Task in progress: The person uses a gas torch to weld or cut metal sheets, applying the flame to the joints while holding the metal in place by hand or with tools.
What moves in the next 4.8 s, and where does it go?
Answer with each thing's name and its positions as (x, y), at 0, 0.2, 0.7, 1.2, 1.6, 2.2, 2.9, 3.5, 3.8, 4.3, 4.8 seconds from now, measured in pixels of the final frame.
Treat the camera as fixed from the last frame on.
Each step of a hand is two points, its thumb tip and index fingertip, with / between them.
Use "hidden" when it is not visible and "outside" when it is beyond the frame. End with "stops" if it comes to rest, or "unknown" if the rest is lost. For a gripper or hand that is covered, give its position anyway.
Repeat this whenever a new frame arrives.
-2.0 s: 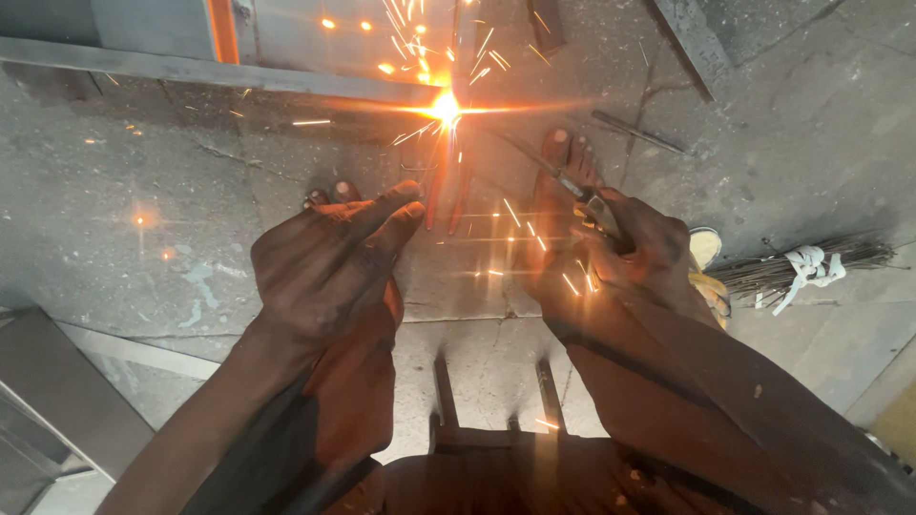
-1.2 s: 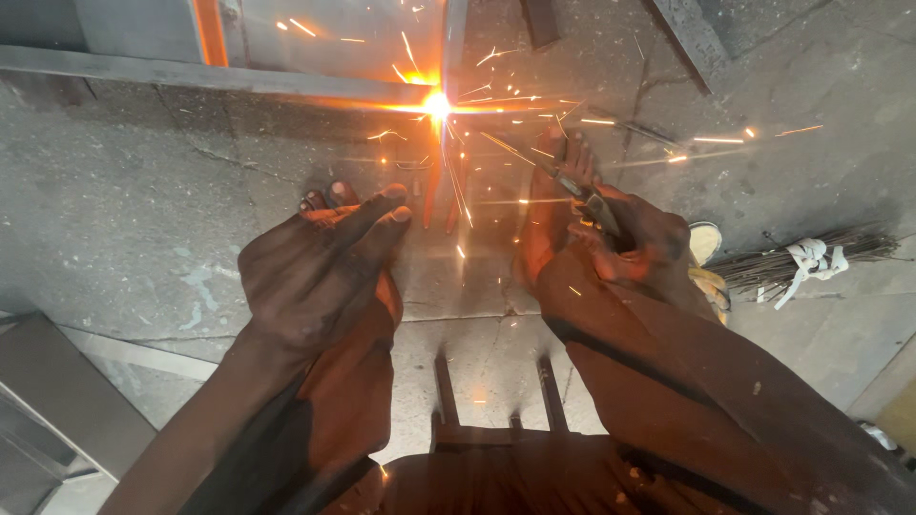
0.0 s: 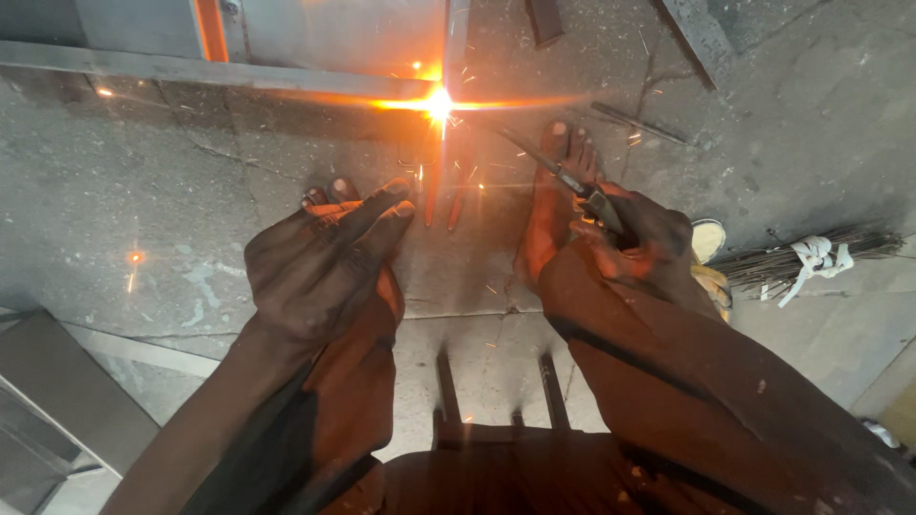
left hand: (364, 203)/(402, 204) (375, 205)/(403, 206) (360, 197)/(409, 204) (364, 212)/(401, 194) (369, 210)/(391, 205) (367, 207)/(394, 189) (374, 195)/(397, 181) (389, 210)/(394, 182) (384, 199)/(403, 185) (391, 200)/(413, 190) (379, 197)/(405, 185)

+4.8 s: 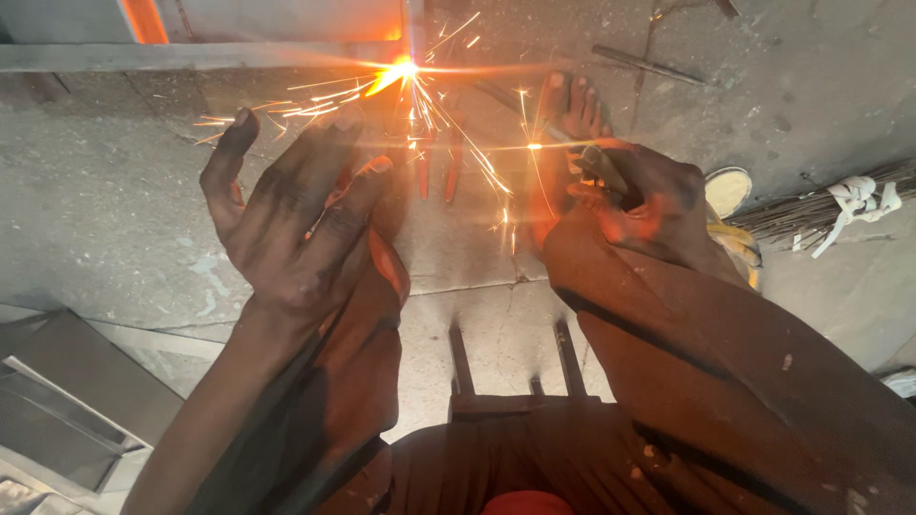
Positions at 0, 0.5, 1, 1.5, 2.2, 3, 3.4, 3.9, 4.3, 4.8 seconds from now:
gas welding torch: (578, 150) (577, 134) (579, 120) (584, 115) (585, 124) stops
thin metal filler rod: (396, 132) (397, 136) (399, 111) (398, 104) (402, 111) (391, 116) (401, 115) (397, 113) (396, 113) hidden
left hand: (359, 182)/(384, 167) (365, 182)/(377, 176) (363, 189)/(377, 166) (357, 198)/(376, 175) (368, 192)/(392, 181) (371, 187)/(388, 175) (353, 190)/(382, 175) (370, 175)/(384, 173) (371, 179)/(387, 169) (301, 184)/(324, 168)
right hand: (579, 190)/(587, 145) (587, 174)/(596, 132) (603, 161)/(598, 123) (604, 163)/(610, 117) (615, 164)/(613, 116) (611, 166)/(602, 120) (617, 172)/(612, 121) (599, 178)/(615, 125) (602, 171)/(615, 126) (605, 170)/(618, 124)

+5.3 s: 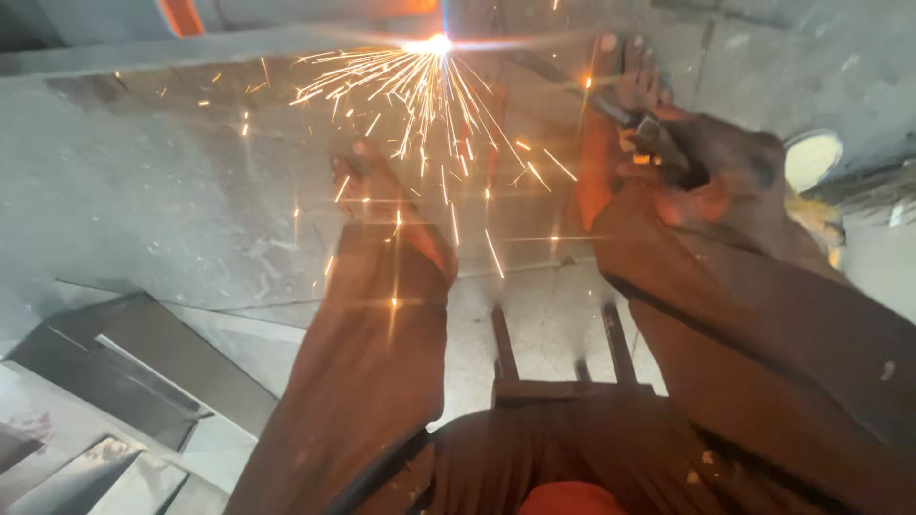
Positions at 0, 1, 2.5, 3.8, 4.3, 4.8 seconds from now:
gas welding torch: (630, 120) (699, 48) (703, 62) stops
left hand: (173, 125)/(159, 90) outside outside outside outside outside
right hand: (641, 168)/(651, 115) (698, 119)/(704, 92) (702, 125)/(717, 98) (696, 122)/(712, 85) stops

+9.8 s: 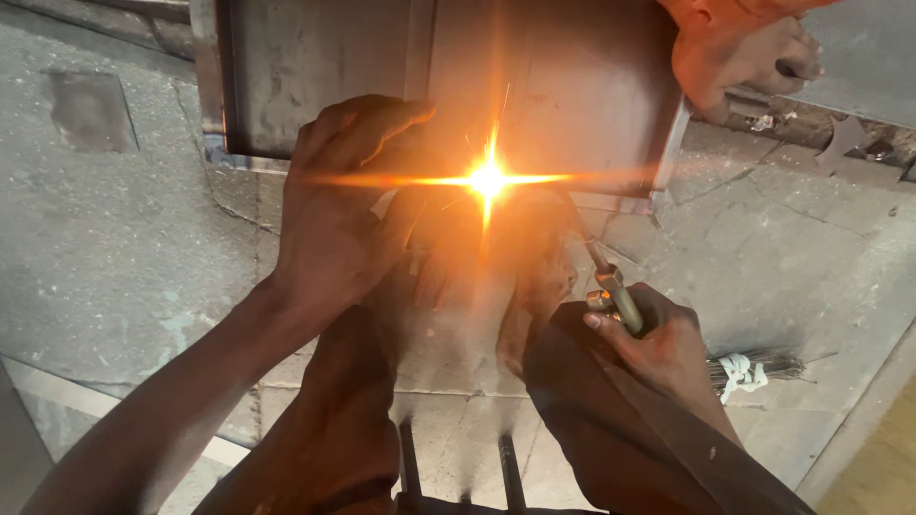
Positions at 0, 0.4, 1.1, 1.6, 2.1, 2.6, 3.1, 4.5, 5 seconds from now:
right hand: (592, 318)/(608, 302) (594, 318)/(610, 304) (598, 299)/(600, 289) (600, 296)/(607, 275) (601, 291)/(613, 281) (603, 291)/(606, 273) (596, 311)/(593, 298) (598, 290)/(606, 274) (598, 290)/(605, 274)

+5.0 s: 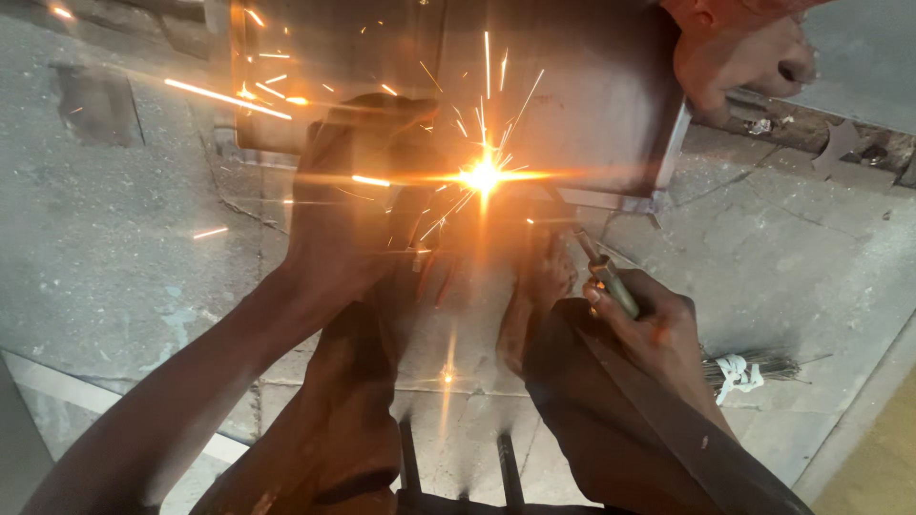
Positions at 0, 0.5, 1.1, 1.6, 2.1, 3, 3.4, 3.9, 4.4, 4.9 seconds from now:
gas welding torch: (597, 259) (596, 260) (598, 262) (646, 228) (643, 255) (589, 258) stops
thin metal filler rod: (454, 173) (452, 172) (435, 159) (420, 155) (435, 169) (427, 174) stops
left hand: (431, 181)/(438, 157) (430, 188)/(442, 148) (390, 153)/(394, 138) (352, 174)/(352, 161) (381, 176)/(380, 163) (397, 180)/(389, 173) (392, 182)/(385, 173) (395, 181)/(392, 173) (391, 172)/(385, 175) (391, 174)/(387, 171)
right hand: (595, 295)/(601, 281) (594, 296)/(597, 278) (596, 297)/(602, 277) (653, 281)/(676, 254) (631, 289)/(632, 282) (581, 311)/(602, 305) (578, 313)/(593, 276) stops

